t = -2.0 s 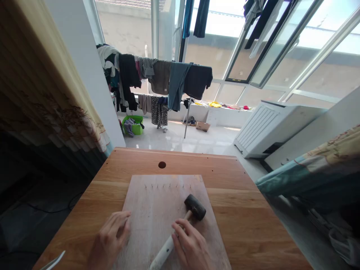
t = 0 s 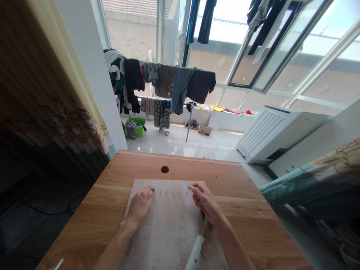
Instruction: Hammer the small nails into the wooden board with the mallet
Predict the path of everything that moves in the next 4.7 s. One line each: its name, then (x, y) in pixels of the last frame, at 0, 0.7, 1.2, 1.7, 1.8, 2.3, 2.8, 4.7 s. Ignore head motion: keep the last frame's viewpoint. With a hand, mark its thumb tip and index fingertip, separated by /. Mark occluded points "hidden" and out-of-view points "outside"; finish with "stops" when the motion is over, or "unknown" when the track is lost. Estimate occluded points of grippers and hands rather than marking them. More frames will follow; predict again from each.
pale wooden board: (168, 227) (168, 227) (168, 227) (168, 227) (168, 227) (168, 227) (168, 227) (161, 223)
left hand: (153, 193)/(155, 193) (156, 191)/(154, 194) (162, 180)/(160, 186) (167, 193)/(167, 191) (169, 191)/(169, 194) (164, 193)/(161, 197) (159, 206)/(161, 205) (113, 246)/(113, 230)

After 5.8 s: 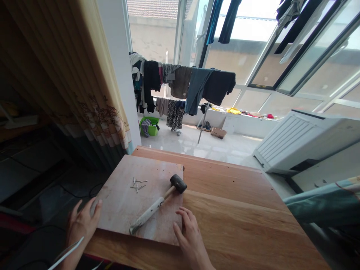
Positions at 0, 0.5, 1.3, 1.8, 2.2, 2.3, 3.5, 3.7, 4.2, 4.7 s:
black rubber mallet: (161, 201) (161, 201) (216, 237) (243, 239) (257, 237) (257, 238) (236, 246) stops
pale wooden board: (144, 194) (177, 200) (184, 225) (194, 226) (197, 226) (197, 226) (191, 233) stops
small silver nail: (133, 181) (133, 181) (133, 181) (133, 181) (133, 181) (133, 181) (173, 218) (174, 218) (205, 202) (214, 204)
left hand: (99, 203)/(98, 200) (137, 227)/(136, 209) (147, 225)/(143, 213) (155, 233)/(154, 218) (170, 211)/(168, 200) (169, 206)/(167, 198) (172, 221)/(177, 222) (168, 224)/(176, 224) (204, 204)/(209, 206) (213, 205)/(218, 206)
right hand: (177, 223)/(175, 214) (219, 224)/(217, 219) (217, 228)/(221, 241) (236, 227)/(231, 225) (246, 228)/(243, 227) (247, 230)/(244, 235) (228, 245)/(228, 238) stops

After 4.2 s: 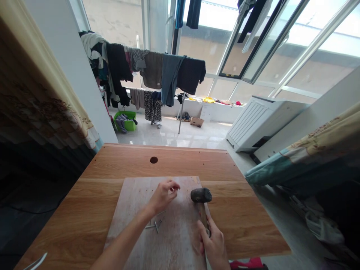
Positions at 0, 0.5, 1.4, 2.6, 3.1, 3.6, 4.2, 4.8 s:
black rubber mallet: (204, 221) (204, 220) (200, 210) hidden (202, 218) (201, 217) (190, 210) (199, 229)
small silver nail: (177, 188) (187, 188) stops
left hand: (175, 191)/(180, 191) (185, 190)/(190, 190) (184, 191)/(191, 186) (175, 196)/(179, 196) (177, 192)/(181, 194) (179, 189)/(183, 182) (178, 191)/(183, 181) (163, 219)/(164, 216)
right hand: (198, 219)/(199, 214) (198, 219)/(199, 214) (196, 210)/(193, 207) unknown

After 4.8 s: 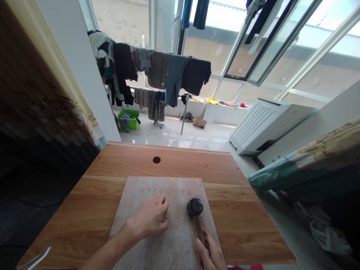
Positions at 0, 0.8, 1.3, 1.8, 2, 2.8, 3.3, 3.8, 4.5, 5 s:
black rubber mallet: (200, 231) (199, 230) (198, 229) (191, 210) (186, 210) (192, 223) (191, 225) (192, 224) (191, 223) (177, 210)
small silver nail: (166, 212) (175, 190) stops
small silver nail: hidden hidden hidden hidden hidden (164, 218) (166, 224) (166, 194) (168, 190) (167, 190)
left hand: (164, 220)/(165, 217) (175, 189)/(178, 189) (174, 189)/(177, 190) (174, 191)/(178, 185) (171, 192)/(178, 185) (159, 233)/(162, 229) (166, 231)/(162, 232) (164, 198)/(168, 197) (166, 191)/(170, 191) (166, 192)/(171, 185)

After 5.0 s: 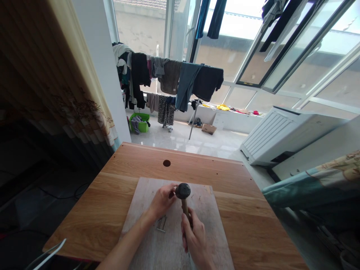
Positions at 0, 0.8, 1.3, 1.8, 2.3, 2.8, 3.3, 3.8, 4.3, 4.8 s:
black rubber mallet: (187, 215) (193, 233) (192, 233) (192, 233) (182, 212) (186, 220) (190, 231) (189, 231) (190, 232) (179, 216)
small silver nail: hidden (164, 216) (168, 191) (170, 192) stops
small silver nail: hidden hidden (164, 222) (164, 222) (164, 222) (164, 222) (168, 220) (166, 212) (164, 191) (165, 192)
left hand: (175, 196)/(181, 189) (156, 224)/(164, 225) (170, 191)/(171, 192) (170, 192)/(173, 192) (167, 195)/(173, 186) (168, 199)/(170, 189) (159, 223)/(167, 222) (156, 218)/(165, 219) (164, 193)/(168, 191) (163, 194)/(168, 186)
right hand: (181, 212)/(179, 210) (189, 239)/(189, 232) (189, 234)/(188, 228) (189, 234)/(188, 228) (176, 208)/(174, 207) (183, 220)/(180, 217) (189, 234)/(188, 226) (187, 240)/(185, 229) (185, 241)/(185, 231) (174, 214)/(170, 212)

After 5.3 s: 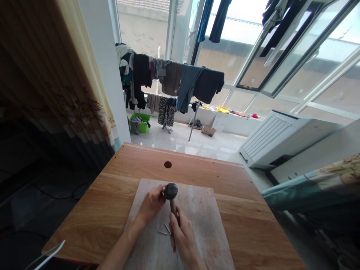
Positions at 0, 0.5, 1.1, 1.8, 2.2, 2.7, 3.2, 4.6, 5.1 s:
black rubber mallet: (174, 214) (192, 232) (192, 236) (192, 235) (178, 216) (173, 212) (190, 234) (167, 211) (163, 211)
small silver nail: (163, 232) (167, 227) (171, 221) (161, 193) (161, 193) (160, 193) (161, 194) hidden hidden
small silver nail: (168, 229) (168, 229) (168, 229) (168, 229) (168, 229) (168, 229) (167, 230) (154, 193) (152, 192)
left hand: (163, 196)/(169, 190) (168, 231)/(173, 231) (166, 222)/(174, 225) (160, 194)/(163, 195) (160, 194)/(163, 188) (159, 194)/(163, 188) (160, 237)/(169, 236) (153, 193)/(156, 187) (152, 195)/(155, 191)
right hand: (169, 212)/(167, 212) (191, 237)/(188, 229) (190, 236)/(185, 229) (189, 237)/(189, 229) (172, 212)/(169, 208) (166, 208)/(164, 205) (186, 241)/(186, 232) (160, 206)/(158, 203) (156, 207)/(155, 202)

